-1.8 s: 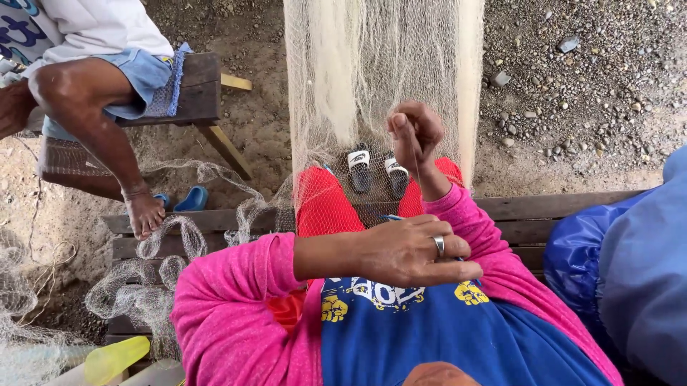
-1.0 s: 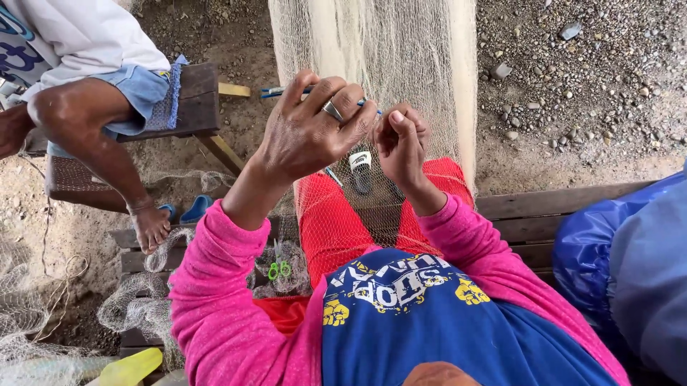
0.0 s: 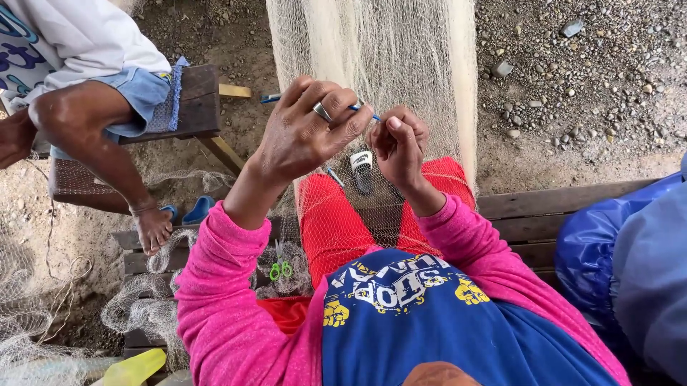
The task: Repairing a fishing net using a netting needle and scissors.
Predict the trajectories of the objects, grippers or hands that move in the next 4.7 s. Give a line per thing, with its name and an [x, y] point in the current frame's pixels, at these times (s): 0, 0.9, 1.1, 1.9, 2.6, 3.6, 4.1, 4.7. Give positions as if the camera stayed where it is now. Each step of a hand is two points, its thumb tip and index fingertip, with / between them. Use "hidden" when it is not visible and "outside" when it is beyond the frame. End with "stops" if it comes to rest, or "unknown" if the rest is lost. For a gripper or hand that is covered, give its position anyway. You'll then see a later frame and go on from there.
blue netting needle: [320, 103] [375, 212] [368, 219] [335, 233] [249, 203] [280, 239] [243, 243] [237, 234]
white fishing net: [378, 116] [374, 123] [372, 125] [375, 122] [366, 122] [365, 135] [373, 147] [371, 155]
left hand: [357, 102]/[364, 110] [428, 257]/[427, 261] [432, 262]/[431, 263] [336, 233]/[346, 231] [235, 204]/[236, 199] [283, 238]/[286, 238] [217, 244]/[218, 237] [219, 234]/[220, 229]
right hand: [393, 118]/[381, 131] [390, 125]/[377, 133] [393, 130]/[382, 135] [401, 112]/[393, 112] [367, 116]/[371, 110] [369, 123]/[372, 115] [366, 155]/[365, 151] [349, 116]/[336, 107]

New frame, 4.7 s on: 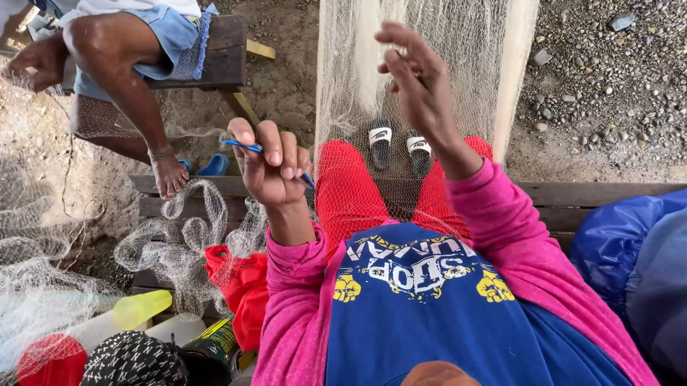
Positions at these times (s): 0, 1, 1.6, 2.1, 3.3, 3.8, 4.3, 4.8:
blue netting needle: [268, 153] [327, 110] [407, 114] [430, 100] [403, 100] [424, 108] [419, 116] [421, 152]
white fishing net: [408, 99] [417, 91] [415, 87] [416, 76] [430, 66] [409, 66] [391, 68] [372, 84]
left hand: [251, 150]/[253, 145] [314, 100]/[318, 98] [401, 115]/[409, 111] [423, 104]/[431, 98] [395, 79]/[394, 75] [424, 113]/[422, 103] [422, 120]/[420, 109] [288, 228]/[287, 228]
right hand: [392, 52]/[380, 41] [484, 43]/[453, 45] [467, 34]/[490, 43] [505, 29]/[504, 37] [484, 27]/[486, 26] [433, 38]/[435, 14] [423, 125]/[398, 100] [404, 141]/[400, 124]

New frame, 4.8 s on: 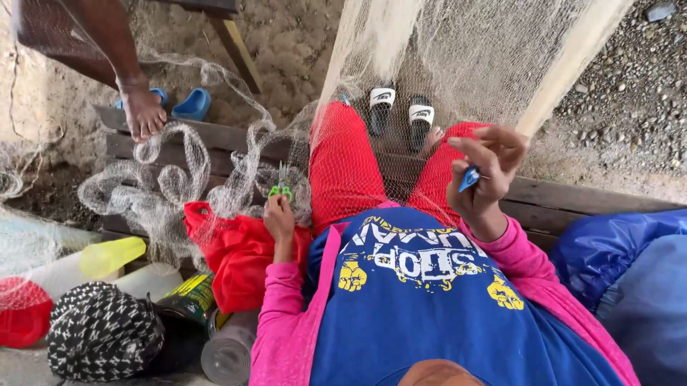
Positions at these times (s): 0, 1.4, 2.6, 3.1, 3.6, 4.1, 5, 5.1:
blue netting needle: [470, 178] [317, 138] [333, 155] [370, 98] [384, 116] [330, 163] [327, 170] [326, 172]
green-handled scissors: [281, 186] [272, 190] [361, 97] [290, 72] [317, 62] [389, 81] [403, 71] [404, 71]
white fishing net: [429, 84] [471, 77] [520, 93] [504, 100] [490, 87] [495, 88] [499, 89] [500, 89]
left hand: [281, 198]/[280, 198] [264, 202]/[260, 191] [320, 131]/[322, 110] [277, 101]/[288, 59] [350, 81]/[324, 43] [385, 108]/[391, 94] [398, 104]/[403, 68] [401, 102]/[407, 65]
right hand: [455, 163]/[451, 137] [331, 123]/[324, 110] [352, 136]/[347, 127] [391, 94]/[380, 83] [382, 107]/[380, 104] [342, 149]/[344, 135] [339, 152]/[338, 139] [339, 154]/[338, 140]

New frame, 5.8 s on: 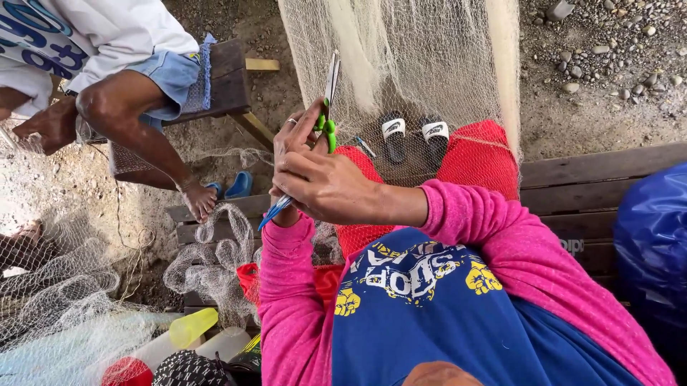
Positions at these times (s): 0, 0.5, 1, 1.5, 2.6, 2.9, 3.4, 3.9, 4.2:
blue netting needle: [277, 209] [275, 212] [269, 212] [270, 207] [276, 215] [264, 220] [262, 215] [268, 213] [283, 202]
green-handled scissors: [327, 105] [326, 118] [291, 123] [285, 88] [271, 87] [284, 85] [286, 90] [263, 93] [253, 89]
left hand: [336, 134]/[322, 103] [328, 146]/[303, 124] [328, 131]/[301, 119] [321, 85]/[294, 77] [306, 83]/[284, 75] [327, 81]/[292, 66] [326, 84]/[296, 72] [301, 84]/[272, 75] [293, 84]/[265, 69]
right hand: [289, 190]/[278, 181] [284, 194]/[275, 185] [279, 195]/[268, 184] [267, 183]/[275, 176] [275, 193]/[274, 186] [260, 198]/[264, 187] [259, 194]/[263, 181] [269, 188]/[269, 186] [283, 180]/[277, 178]

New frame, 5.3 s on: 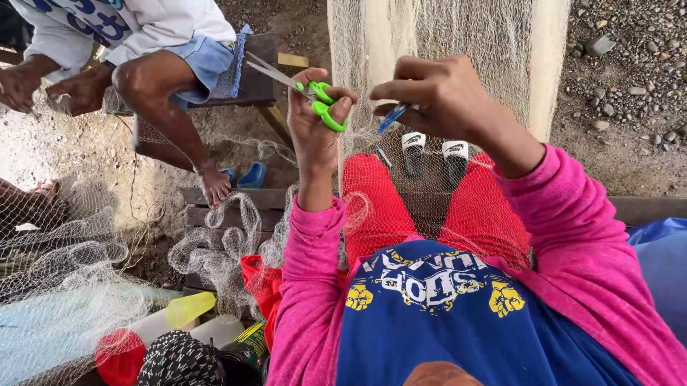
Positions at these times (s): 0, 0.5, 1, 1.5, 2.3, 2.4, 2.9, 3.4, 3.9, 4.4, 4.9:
blue netting needle: [393, 116] [390, 116] [417, 123] [391, 86] [336, 171] [330, 173] [353, 184] [379, 180] [401, 184] [426, 116] [425, 107]
green-handled scissors: [305, 91] [324, 92] [331, 90] [329, 91] [337, 103] [337, 103] [334, 107] [355, 96] [359, 97] [345, 103] [355, 97]
white fishing net: [438, 107] [432, 108] [429, 105] [429, 106] [426, 107] [425, 107] [418, 109] [426, 110] [428, 113] [421, 122] [422, 119]
left hand: [348, 100]/[324, 77] [365, 106]/[343, 79] [373, 107]/[353, 78] [375, 106]/[352, 79] [369, 109]/[354, 84] [365, 113]/[352, 85] [376, 112]/[352, 78] [401, 106]/[378, 77] [404, 101]/[377, 75] [391, 111]/[370, 83] [396, 116]/[384, 78]
right hand: [380, 106]/[374, 96] [384, 105]/[372, 92] [397, 96]/[398, 95] [398, 59]/[390, 69] [357, 142]/[341, 125] [350, 149]/[328, 131] [359, 162]/[334, 149] [380, 157]/[356, 150] [395, 155]/[377, 146] [406, 108]/[404, 96] [410, 121]/[408, 95]

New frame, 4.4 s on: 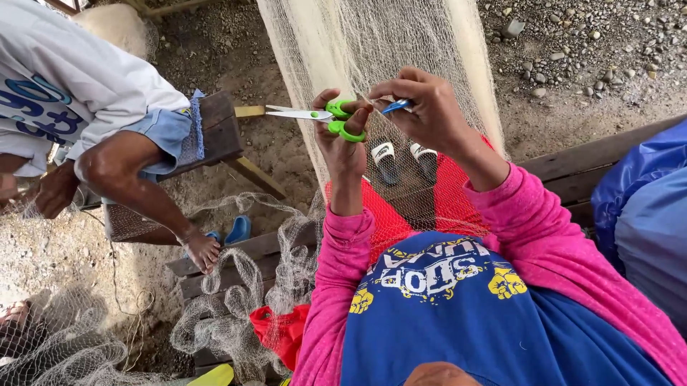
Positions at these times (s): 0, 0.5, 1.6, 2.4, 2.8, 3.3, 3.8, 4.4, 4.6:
blue netting needle: [396, 106] [392, 100] [432, 70] [398, 118] [402, 98] [416, 83] stops
green-handled scissors: [319, 116] [326, 108] [329, 101] [329, 111] [329, 105] [329, 132] [400, 133] [390, 123] [388, 124]
white fishing net: [393, 114] [392, 111] [399, 105] [400, 107] [393, 102] [392, 95] [391, 104] [380, 102] [379, 102]
left hand: [363, 111]/[337, 93] [368, 114]/[347, 85] [374, 101]/[346, 77] [374, 111]/[345, 88] [377, 106]/[349, 80] [364, 132]/[338, 102] [421, 156]/[442, 121] [405, 138]/[424, 147] [404, 138]/[425, 137]
right hand: [375, 106]/[371, 94] [382, 117]/[373, 94] [396, 86]/[398, 83] [405, 104]/[380, 92] [390, 105]/[383, 95] [394, 81]/[395, 83] [390, 85]/[393, 83] [388, 80]/[389, 77] [384, 81]/[386, 78]

